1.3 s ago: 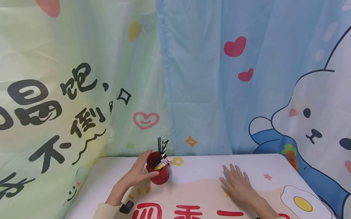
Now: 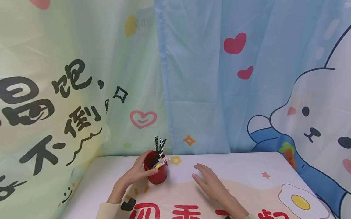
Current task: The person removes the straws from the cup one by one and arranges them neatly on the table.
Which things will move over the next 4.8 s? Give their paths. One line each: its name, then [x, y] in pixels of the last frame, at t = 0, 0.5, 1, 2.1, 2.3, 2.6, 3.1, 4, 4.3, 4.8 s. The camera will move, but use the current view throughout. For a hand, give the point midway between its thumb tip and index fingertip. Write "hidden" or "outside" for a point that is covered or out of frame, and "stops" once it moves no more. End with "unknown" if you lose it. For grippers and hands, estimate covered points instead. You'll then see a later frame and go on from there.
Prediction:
pink and white striped straw: [162, 162] [162, 162] [162, 162] [161, 163] [162, 163] [161, 163] [163, 162] [167, 159] [170, 157] [172, 155]
right hand: [197, 169] [187, 167] [179, 166] [169, 162] [168, 162] [168, 162] [168, 161] [174, 156] [176, 154] [180, 152]

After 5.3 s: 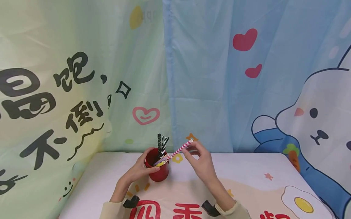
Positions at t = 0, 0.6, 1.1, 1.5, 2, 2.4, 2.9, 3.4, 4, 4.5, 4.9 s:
pink and white striped straw: [178, 151] [193, 149] [197, 151] [201, 155] [199, 162] stops
right hand: [187, 148] [193, 146] [195, 150] [197, 153] [194, 159] [192, 161] [193, 162] [193, 162] [193, 161] [192, 159] [190, 157]

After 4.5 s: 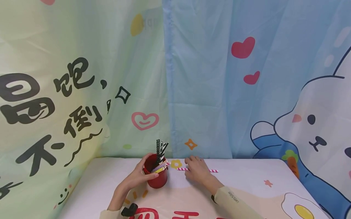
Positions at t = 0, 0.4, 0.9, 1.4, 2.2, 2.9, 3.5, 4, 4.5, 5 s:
pink and white striped straw: [162, 166] [162, 166] [162, 166] [162, 166] [162, 166] [162, 166] [164, 165] [166, 163] [168, 162] [172, 160]
right hand: [191, 165] [189, 163] [184, 162] [172, 167] [168, 167] [167, 166] [170, 164] [172, 161] [175, 159] [178, 158]

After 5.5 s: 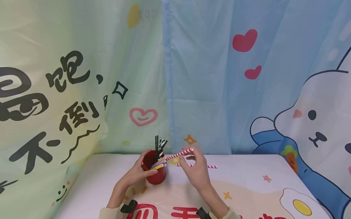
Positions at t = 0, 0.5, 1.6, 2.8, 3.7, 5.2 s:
pink and white striped straw: [176, 155] [189, 156] [195, 172] [198, 173] stops
right hand: [185, 153] [192, 153] [190, 168] [192, 169] [192, 168] [188, 169]

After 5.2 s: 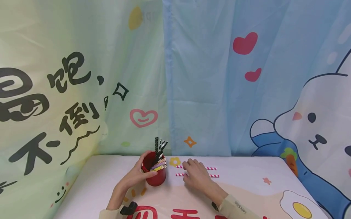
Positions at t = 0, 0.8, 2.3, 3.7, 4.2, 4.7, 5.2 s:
black and white striped straw: [160, 164] [160, 164] [160, 164] [160, 165] [162, 164] [166, 163] [169, 161]
right hand: [188, 171] [183, 169] [166, 168] [165, 165] [170, 162] [174, 160] [178, 158]

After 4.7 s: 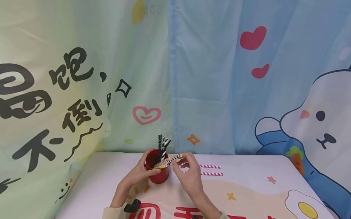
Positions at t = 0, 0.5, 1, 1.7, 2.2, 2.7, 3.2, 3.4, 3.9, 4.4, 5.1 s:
black and white striped straw: [169, 161] [172, 159] [177, 159] [189, 161] [200, 170] [202, 177] [204, 180] [203, 180] [202, 182] stops
right hand: [178, 158] [182, 156] [190, 155] [191, 158] [193, 164] [195, 171] [194, 173] [194, 174] [193, 176] stops

